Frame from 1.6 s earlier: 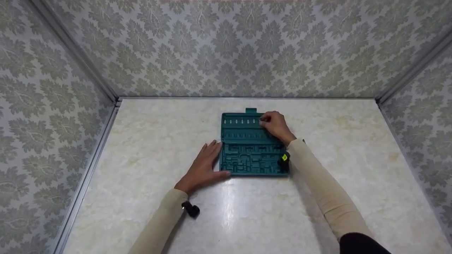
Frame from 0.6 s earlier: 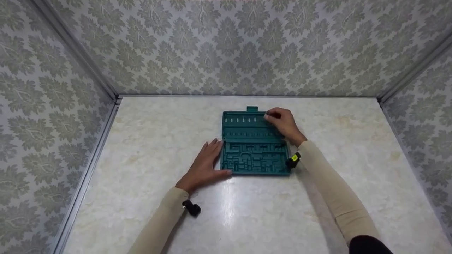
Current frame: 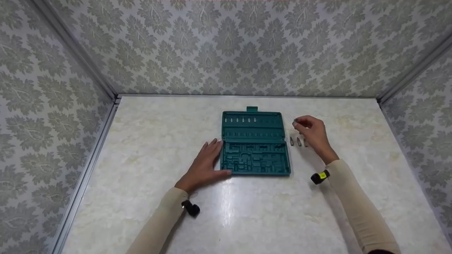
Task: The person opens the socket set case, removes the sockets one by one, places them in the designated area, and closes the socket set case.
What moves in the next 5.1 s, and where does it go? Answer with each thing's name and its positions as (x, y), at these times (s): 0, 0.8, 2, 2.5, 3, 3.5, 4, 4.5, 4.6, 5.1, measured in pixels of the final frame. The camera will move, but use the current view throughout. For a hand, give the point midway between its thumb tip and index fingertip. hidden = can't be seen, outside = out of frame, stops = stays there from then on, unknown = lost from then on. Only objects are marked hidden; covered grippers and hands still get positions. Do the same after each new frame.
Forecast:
small silver bit socket: (295, 123) (315, 138) (312, 143) stops
right hand: (289, 121) (309, 137) (307, 142) (306, 141) (306, 141) (297, 133) (268, 126) (257, 121) (256, 120) (250, 119)

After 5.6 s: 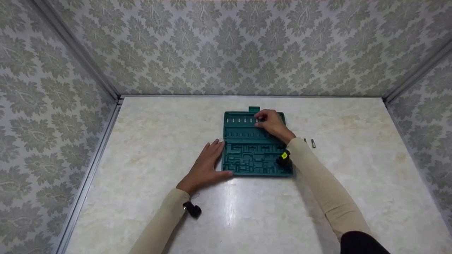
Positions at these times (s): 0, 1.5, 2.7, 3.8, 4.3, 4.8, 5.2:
small silver bit socket: (257, 121) (273, 116) (313, 137) (319, 142) (318, 143) stops
right hand: (252, 119) (267, 117) (306, 137) (313, 142) stops

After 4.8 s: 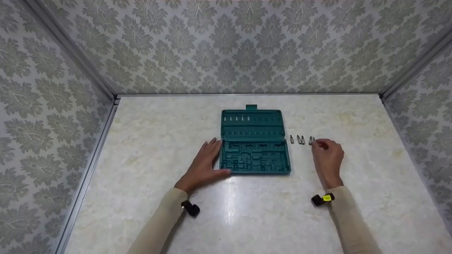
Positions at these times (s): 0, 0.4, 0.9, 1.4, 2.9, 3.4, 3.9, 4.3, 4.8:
small silver bit socket: (249, 119) (249, 119) (249, 119) (249, 119) (249, 119) (248, 119) (249, 116) (254, 109) (272, 111)
right hand: (309, 140) (307, 139) (308, 139) (295, 129) (245, 117) (243, 117) (244, 116) (248, 109) (267, 112)

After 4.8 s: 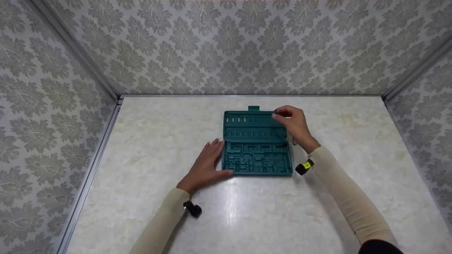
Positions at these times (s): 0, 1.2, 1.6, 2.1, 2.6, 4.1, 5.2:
small silver bit socket: (275, 113) (322, 136) (320, 140) stops
right hand: (269, 113) (316, 134) (315, 138) (313, 140) (312, 141) (269, 127) (246, 119)

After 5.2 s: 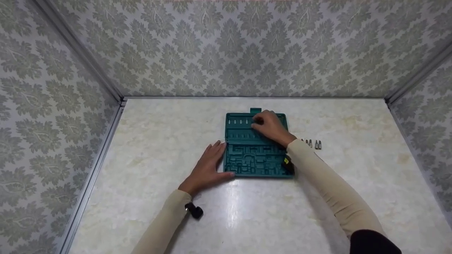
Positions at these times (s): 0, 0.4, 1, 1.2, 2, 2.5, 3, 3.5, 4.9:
small silver bit socket: (246, 122) (246, 122) (247, 121) (247, 120) (262, 114) (276, 115) (288, 120) (303, 125) (327, 145)
right hand: (248, 121) (242, 121) (242, 120) (242, 120) (258, 114) (271, 115) (283, 119) (298, 124) (321, 143)

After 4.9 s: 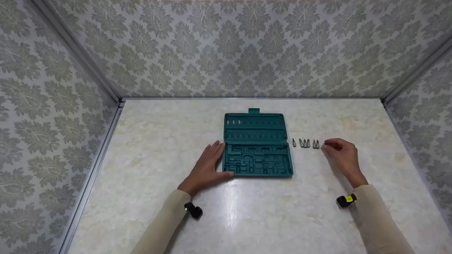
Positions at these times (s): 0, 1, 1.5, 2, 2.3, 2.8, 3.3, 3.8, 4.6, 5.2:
right hand: (318, 142) (317, 143) (317, 141) (311, 128) (298, 126) (275, 125) (259, 124) (243, 122) (235, 119) (235, 118)

